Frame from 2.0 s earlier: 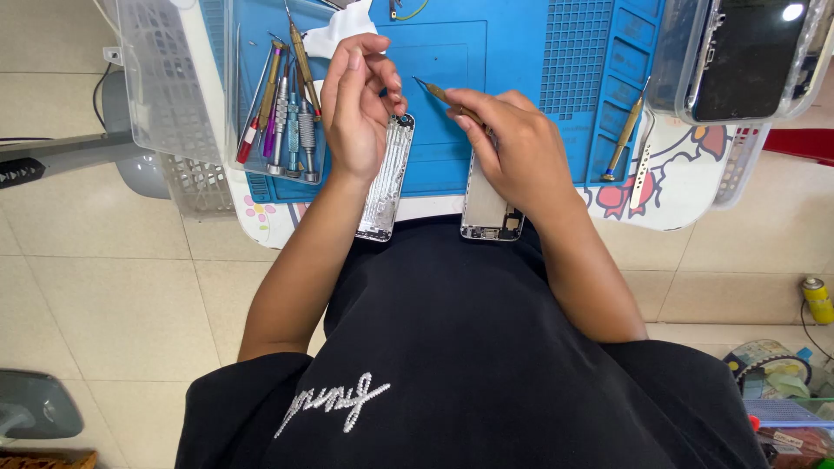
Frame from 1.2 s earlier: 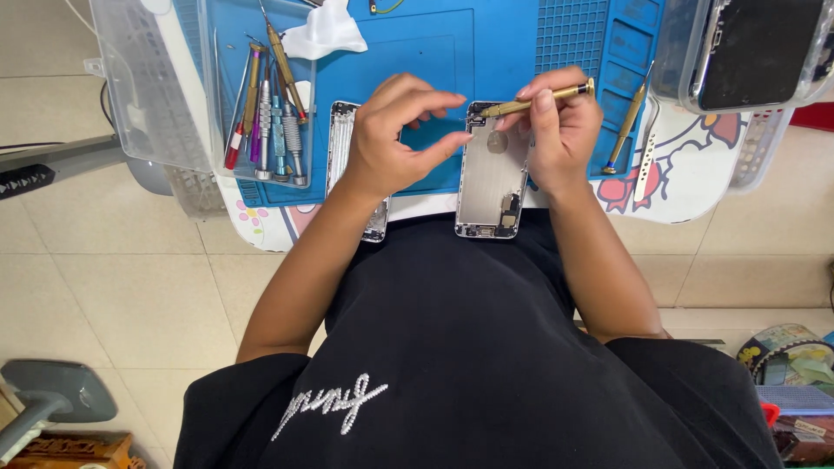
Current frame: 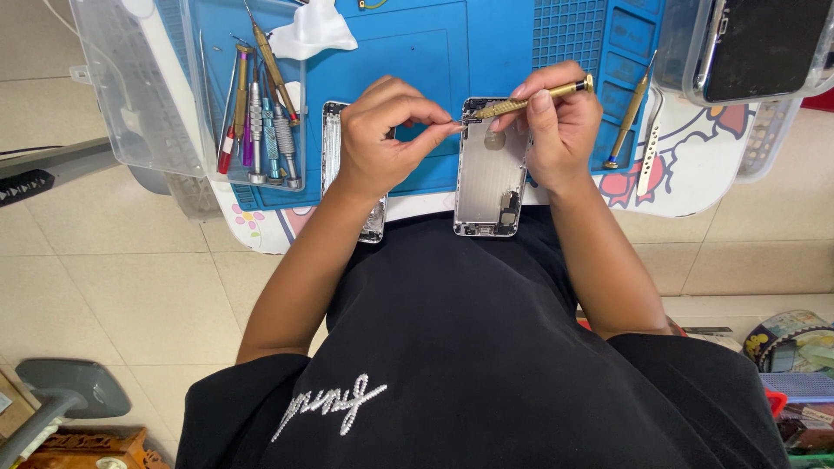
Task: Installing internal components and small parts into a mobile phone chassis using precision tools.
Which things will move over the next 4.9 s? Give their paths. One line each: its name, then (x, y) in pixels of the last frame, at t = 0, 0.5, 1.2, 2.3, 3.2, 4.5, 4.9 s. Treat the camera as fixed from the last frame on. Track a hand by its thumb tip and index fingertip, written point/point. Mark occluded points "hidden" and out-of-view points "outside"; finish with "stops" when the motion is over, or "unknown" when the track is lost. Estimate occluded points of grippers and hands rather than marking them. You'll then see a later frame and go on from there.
left hand: (456, 122)/(443, 118) (457, 124)/(440, 123) (458, 123)/(441, 122) (458, 124)/(439, 124) (458, 126)/(438, 121) (438, 105)/(443, 94) (440, 106)/(446, 98)
right hand: (538, 92)/(527, 93) (533, 98)/(523, 98) (529, 100)/(519, 97) (530, 100)/(520, 95) (530, 101)/(520, 98) (553, 99)/(536, 95) (513, 110)/(509, 105)

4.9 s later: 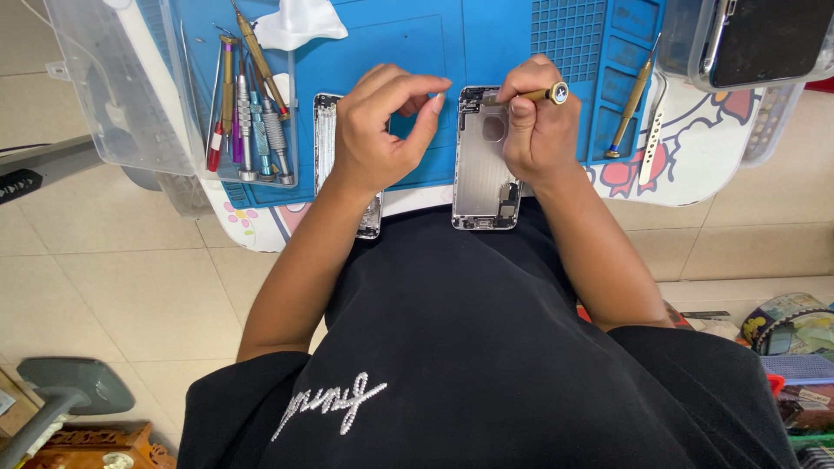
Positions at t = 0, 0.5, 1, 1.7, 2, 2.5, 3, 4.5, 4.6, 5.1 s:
gold precision screwdriver: (529, 96) (522, 97) (540, 81) (528, 88) (527, 89) (538, 84) (532, 89) (514, 103) stops
left hand: (437, 95)/(443, 86) (438, 96)/(443, 85) (456, 121)/(452, 100) (460, 116)/(452, 110) (459, 116)/(453, 109) (457, 119)/(449, 99) (456, 119)/(450, 112) (442, 105)/(444, 98) stops
right hand: (513, 98)/(509, 92) (504, 98)/(500, 95) (554, 78)/(532, 73) (537, 87)/(516, 84) (535, 88)/(517, 83) (550, 83)/(528, 77) (542, 87)/(522, 83) (503, 109)/(499, 98) (502, 107)/(500, 98) (510, 104)/(502, 98)

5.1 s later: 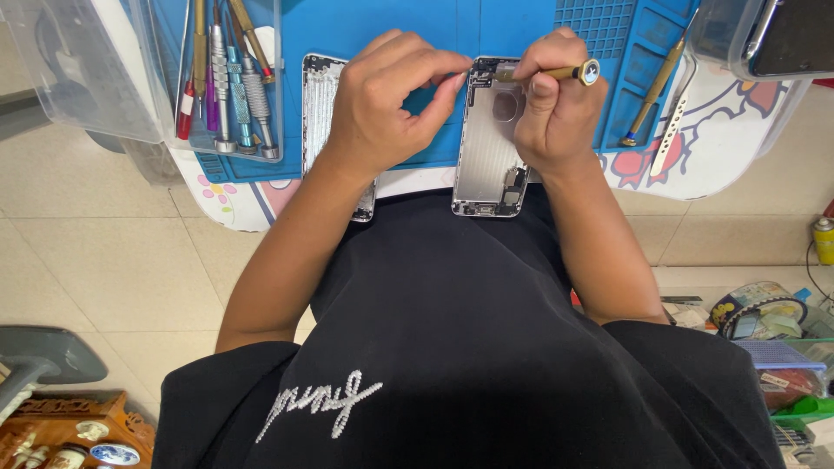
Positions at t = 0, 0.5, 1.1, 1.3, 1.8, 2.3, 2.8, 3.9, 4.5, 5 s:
gold precision screwdriver: (545, 74) (545, 72) (528, 84) (522, 77) (504, 98) (501, 105) (494, 99) hidden (581, 59) (563, 68)
left hand: (459, 74)/(462, 67) (460, 75)/(463, 68) (461, 82)/(464, 67) (460, 84)/(467, 62) (459, 91)/(467, 66) (457, 92)/(469, 70) (457, 96)/(467, 71) (459, 90)/(464, 77) (467, 100)/(473, 56) (473, 89)/(465, 68)
right hand: (538, 79)/(526, 70) (536, 74)/(524, 68) (512, 81)/(514, 74) (496, 76)/(509, 73) (488, 108)/(504, 84) (484, 106)/(509, 99) (486, 107)/(526, 100) (489, 101)/(506, 83) (565, 65)/(622, 7) (545, 56)/(618, 12)

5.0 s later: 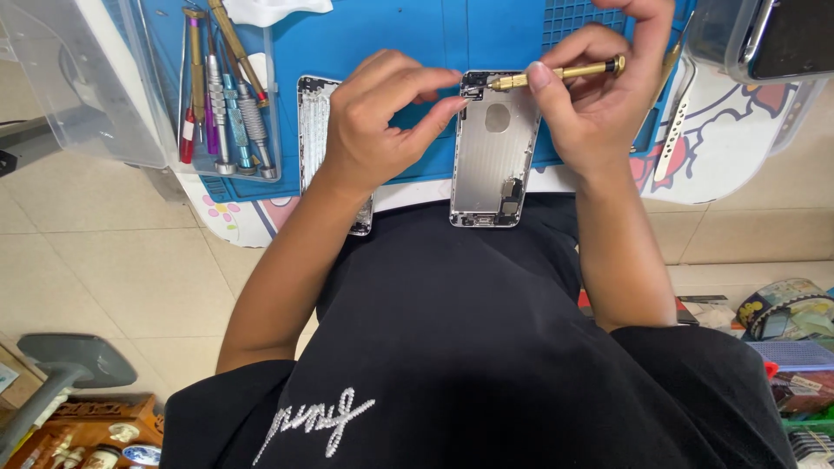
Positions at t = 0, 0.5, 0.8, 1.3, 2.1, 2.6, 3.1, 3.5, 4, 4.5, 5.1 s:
gold precision screwdriver: (553, 74) (552, 74) (562, 71) (587, 46) (580, 54) (610, 97) (536, 154) (534, 161) (533, 160) (618, 153) (558, 117)
left hand: (461, 100)/(451, 80) (463, 93)/(454, 84) (460, 86)/(450, 83) (459, 78)/(452, 74) (462, 89)/(449, 77) (444, 74)/(443, 67) (461, 76)/(456, 55) (458, 80)/(457, 59) (464, 80)/(458, 58) (467, 98)/(453, 87) (457, 114)/(442, 105)
right hand: (535, 62)/(604, 16) (529, 66)/(599, 11) (564, 59)/(597, 36) (606, 42)/(590, 35) (596, 55)/(587, 47) (548, 98)/(575, 104) (494, 124)/(521, 129) (503, 129)/(528, 141) (502, 126)/(533, 141) (677, 165)/(631, 150) (590, 130)/(547, 102)

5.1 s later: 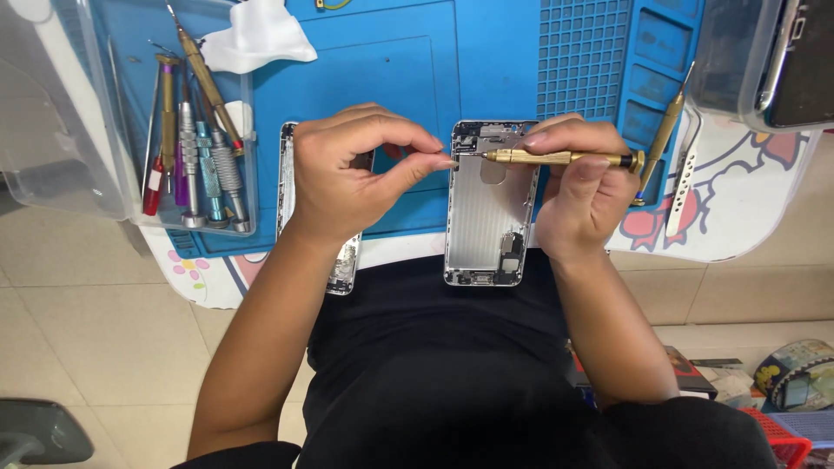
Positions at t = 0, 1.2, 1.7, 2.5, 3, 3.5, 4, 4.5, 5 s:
gold precision screwdriver: (555, 158) (539, 168) (542, 165) (571, 142) (545, 129) (551, 129) (536, 142) (537, 140) (543, 139)
left hand: (447, 154)/(431, 144) (450, 165)/(435, 161) (449, 164)/(435, 161) (431, 160)/(440, 137) (426, 155)/(435, 140) (423, 144)/(431, 132) (452, 169)/(437, 152) stops
right hand: (592, 171)/(542, 143) (563, 174)/(523, 150) (561, 167)/(523, 148) (546, 140)/(559, 125) (509, 133)/(519, 115) (516, 129)/(517, 123) (503, 141)/(506, 132) stops

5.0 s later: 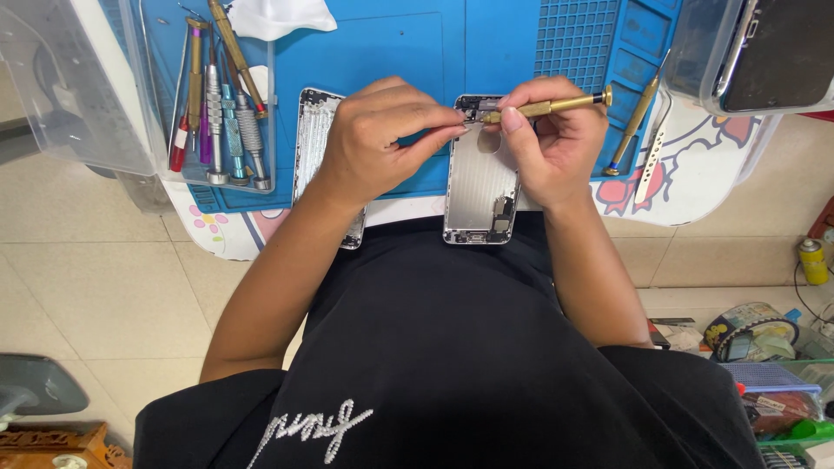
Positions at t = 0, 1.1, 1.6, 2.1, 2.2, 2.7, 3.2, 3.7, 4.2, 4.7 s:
gold precision screwdriver: (545, 108) (533, 114) (528, 121) (543, 103) stops
left hand: (461, 130)/(456, 120) (445, 111)/(458, 94) (447, 112)/(459, 95) (454, 125)/(455, 103) (455, 128)/(455, 108) (457, 126)/(455, 117) (458, 126)/(456, 116) (458, 125)/(454, 118) (450, 124)/(453, 100) (422, 120)/(458, 103)
right hand: (508, 108)/(511, 102) (493, 102)/(500, 101) (487, 107)/(494, 107) (504, 100)/(510, 95) (509, 99)/(514, 97) (502, 101)/(511, 97) (501, 104)/(510, 98) (501, 107)/(510, 99) (514, 101)/(518, 95) (510, 107)/(510, 101)

